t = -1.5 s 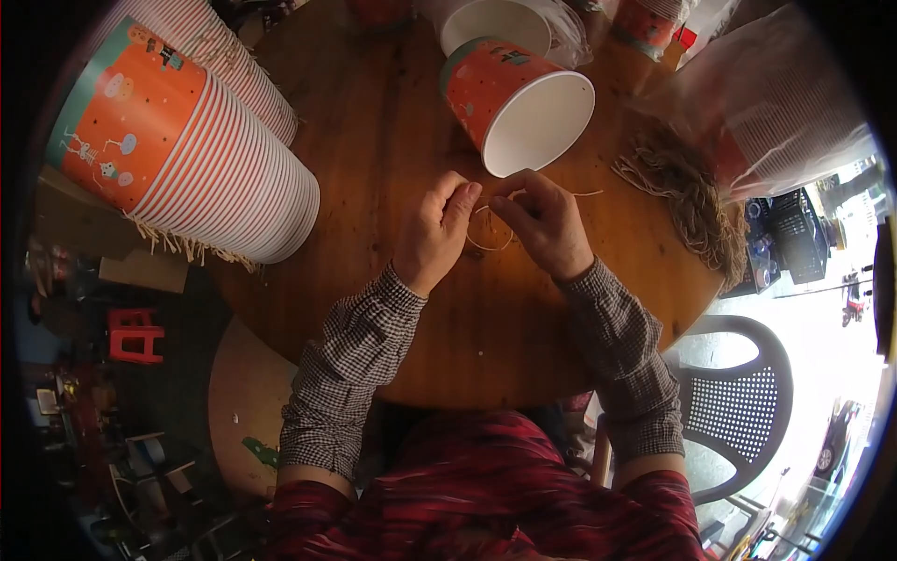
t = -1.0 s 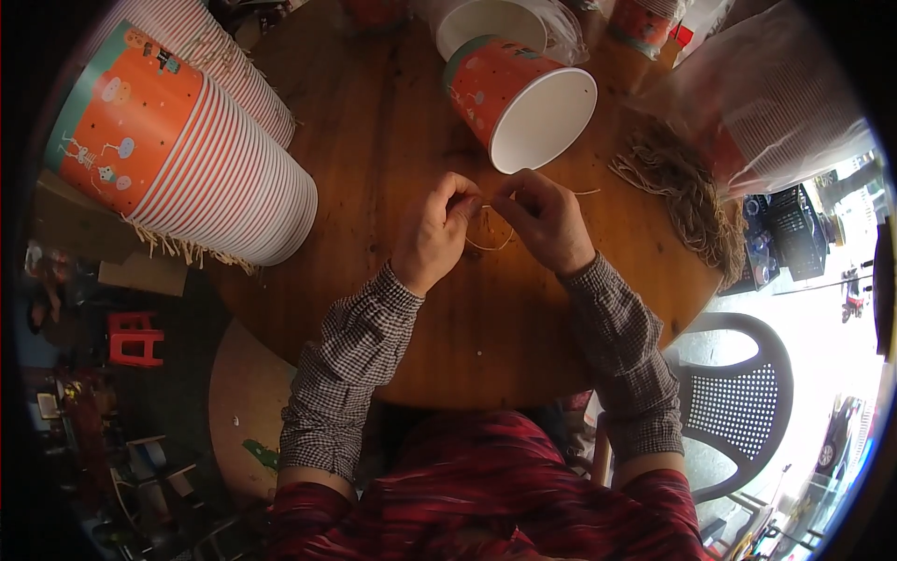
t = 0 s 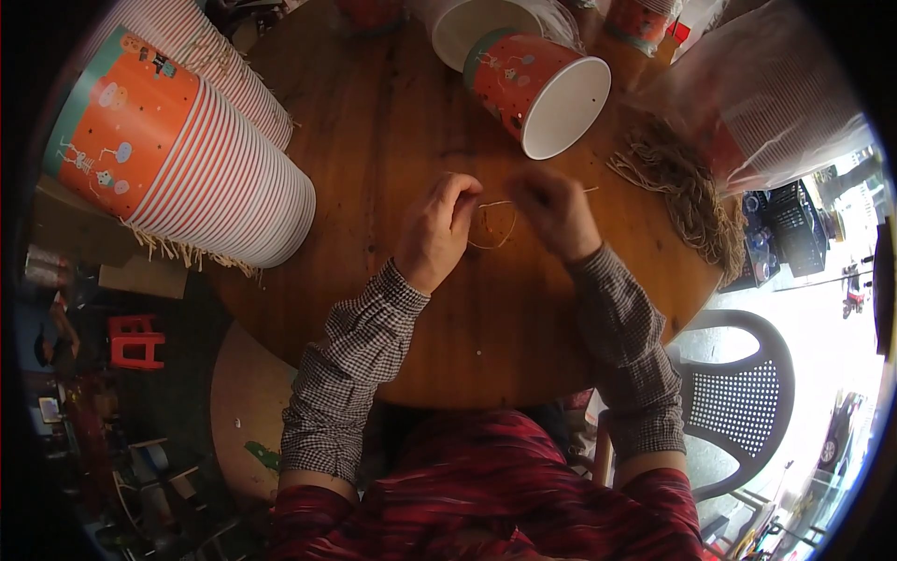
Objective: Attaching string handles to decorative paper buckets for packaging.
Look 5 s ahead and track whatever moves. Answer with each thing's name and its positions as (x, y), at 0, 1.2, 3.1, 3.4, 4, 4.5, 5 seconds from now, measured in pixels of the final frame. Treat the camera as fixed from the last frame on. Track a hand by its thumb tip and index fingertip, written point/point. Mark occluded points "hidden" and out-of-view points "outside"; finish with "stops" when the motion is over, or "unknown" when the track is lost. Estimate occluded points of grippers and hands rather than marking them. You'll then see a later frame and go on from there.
orange printed paper bucket: (538, 91) (421, 91) (412, 136) (394, 150) (368, 148) (379, 145) (381, 145)
piece of tan twine: (502, 241) (534, 151) (540, 152) (538, 152) (519, 160) (481, 182) (484, 185)
left hand: (476, 199)/(474, 184) (454, 159)/(442, 123) (470, 185)/(463, 167) (456, 185)/(455, 176) (451, 181)/(453, 166) (463, 187)/(468, 173) (463, 186)/(462, 180)
right hand: (513, 189)/(513, 180) (469, 169)/(465, 171) (485, 177)/(488, 171) (476, 187)/(478, 172) (477, 199)/(472, 189) (488, 194)/(481, 179) (500, 186)/(500, 180)

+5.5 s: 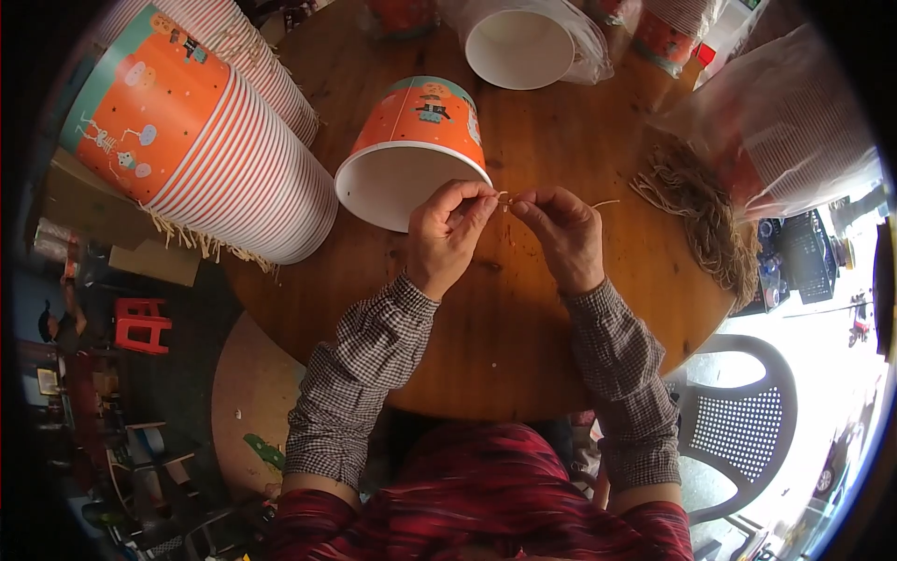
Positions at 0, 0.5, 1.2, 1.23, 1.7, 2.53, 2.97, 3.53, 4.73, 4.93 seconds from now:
left hand: (493, 199)/(492, 193) (489, 199)/(492, 184) (506, 212)/(512, 204) (508, 215)/(513, 205) (511, 221)/(509, 214) (494, 203)/(500, 201) (496, 203)/(494, 201) (496, 213)/(496, 202) (488, 205)/(499, 204) (485, 198)/(497, 197)
right hand: (520, 206)/(520, 200) (538, 197)/(547, 201) (514, 214)/(523, 211) (515, 213)/(523, 210) (517, 210)/(529, 215) (516, 213)/(520, 204) (515, 220)/(517, 209) unknown

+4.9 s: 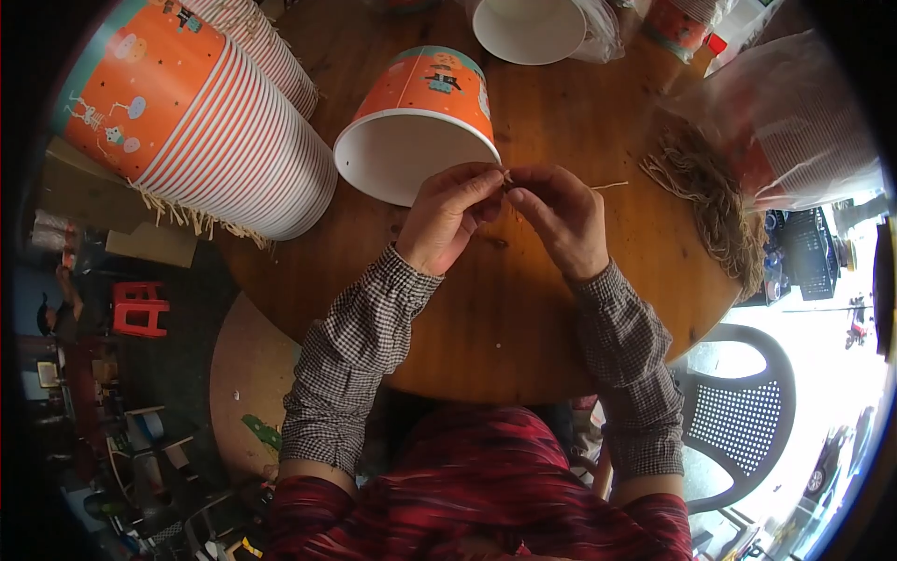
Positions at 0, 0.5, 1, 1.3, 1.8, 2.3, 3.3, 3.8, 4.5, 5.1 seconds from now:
orange printed paper bucket: (418, 123) (430, 124) (415, 124) (415, 122) (427, 123) (431, 123) (427, 129) (419, 130) (407, 130) (400, 132)
piece of tan twine: (507, 181) (514, 179) (521, 192) (520, 191) (521, 199) (512, 189) (510, 193) (502, 190) (496, 193) (493, 212)
left hand: (492, 172)/(504, 172) (504, 181)/(510, 176) (509, 187)/(510, 185) (506, 187)/(509, 180) (506, 188)/(511, 187) (498, 186)/(500, 182) (493, 180)/(492, 174) (481, 172)/(477, 192) (491, 189)/(505, 189) (490, 193)/(499, 188)
right hand: (517, 194)/(515, 177) (529, 180)/(531, 178) (529, 183)/(531, 179) (530, 184)/(532, 182) (540, 175)/(539, 180) (525, 190)/(526, 188) (524, 190)/(523, 192) (518, 198)/(515, 198) (503, 209)/(508, 212) (499, 249)/(505, 242)

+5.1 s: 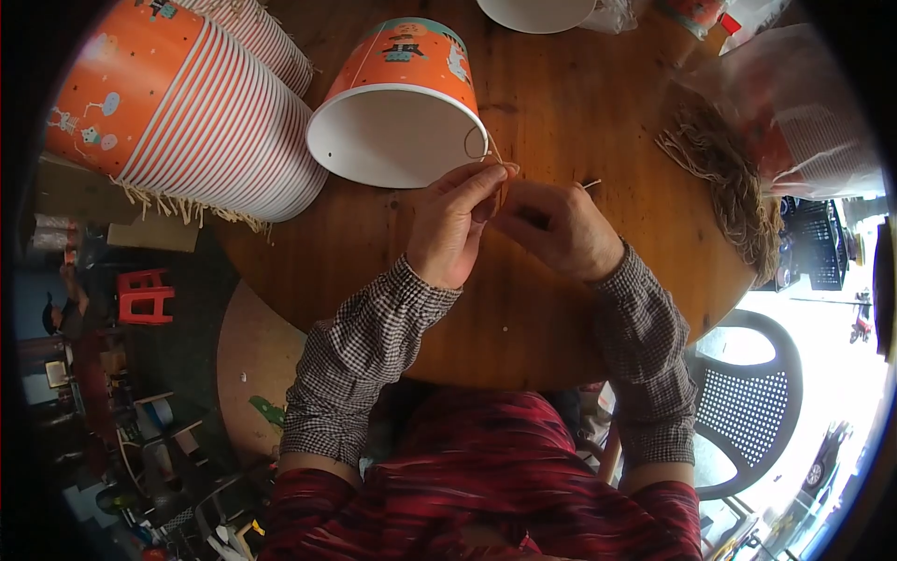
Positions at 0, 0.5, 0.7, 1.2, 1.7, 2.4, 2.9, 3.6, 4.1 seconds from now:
orange printed paper bucket: (397, 102) (396, 97) (399, 101) (424, 94) (437, 97) (417, 88) (423, 91) (509, 77) (514, 150)
piece of tan twine: (500, 187) (531, 248) (529, 247) (503, 281) (505, 287) (491, 258) (488, 211) (476, 210) (509, 313)
left hand: (496, 166)/(506, 161) (480, 153)/(493, 155) (485, 161)/(497, 161) (507, 171)/(514, 174) (507, 173)/(518, 178) (490, 162)/(500, 162) (493, 171)/(509, 171) (492, 168)/(494, 167) (407, 173)/(395, 182)
right hand: (507, 227)/(513, 219) (471, 329)/(479, 319) (463, 332)/(467, 322) (539, 197)/(540, 213) (530, 174)/(528, 182) (488, 223)/(483, 218) (490, 237)/(488, 243) (476, 251)/(479, 255) (600, 402)/(585, 379)

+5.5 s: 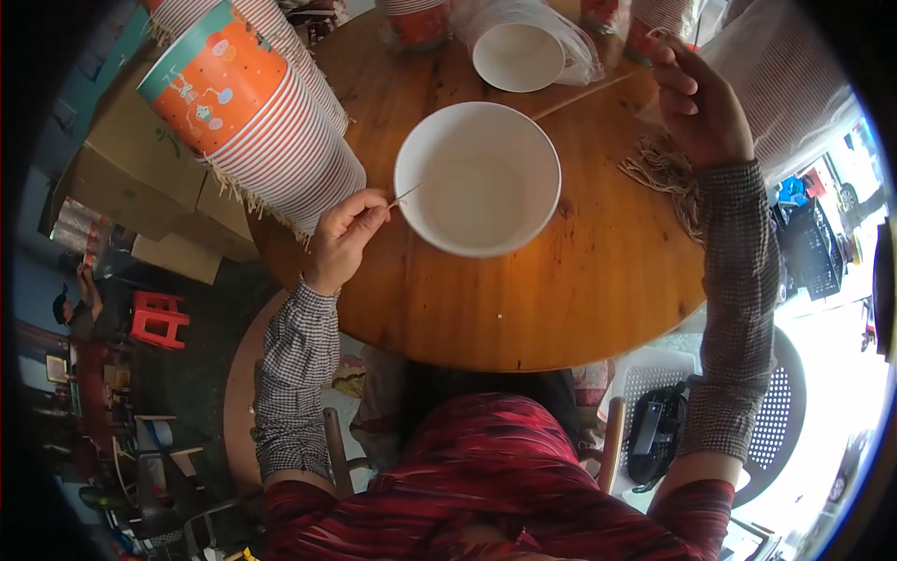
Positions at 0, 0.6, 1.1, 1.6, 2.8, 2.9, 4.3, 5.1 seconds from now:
orange printed paper bucket: (478, 180) (455, 255) (453, 229) (491, 226) (507, 219) (508, 220) (495, 195) (491, 194)
piece of tan twine: (551, 111) (523, 189) (489, 153) (534, 257) (523, 260) (522, 261) (555, 216) (512, 233)
left hand: (382, 206)/(385, 210) (373, 186)/(383, 194) (370, 169)/(378, 170) (531, 259)/(516, 263) (490, 264)/(493, 219) (491, 264)/(495, 219) (498, 260)/(498, 251) (486, 218)/(481, 194)
right hand: (681, 47)/(660, 37) (612, 144)/(607, 147) (584, 213)/(578, 219) (556, 258)/(553, 257) (539, 271)/(544, 263) (537, 272)/(543, 263) (562, 231)/(567, 222) (508, 236)/(507, 226)

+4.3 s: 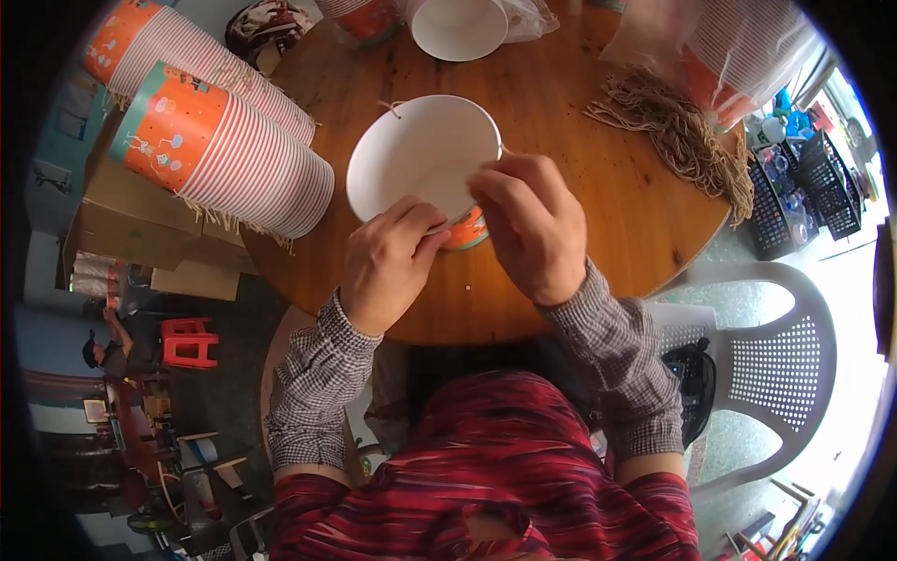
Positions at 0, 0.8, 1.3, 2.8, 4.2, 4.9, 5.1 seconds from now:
orange printed paper bucket: (426, 168) (420, 168) (420, 168) (420, 168) (434, 140) (451, 203) (450, 195)
piece of tan twine: (484, 175) (445, 202) (448, 172) (458, 187) (433, 152) (439, 202) (442, 212)
left hand: (441, 233)/(436, 224) (418, 192)/(408, 170) (442, 214)/(429, 180) (435, 211)/(435, 205) (419, 194)/(430, 198) (386, 212)/(411, 215) (389, 217)/(413, 212)
right hand: (489, 190)/(485, 179) (442, 206)/(441, 197) (445, 186)/(455, 182) (484, 163)/(492, 162) (450, 244)/(445, 236) (467, 227)/(458, 217) (447, 277)/(426, 265)

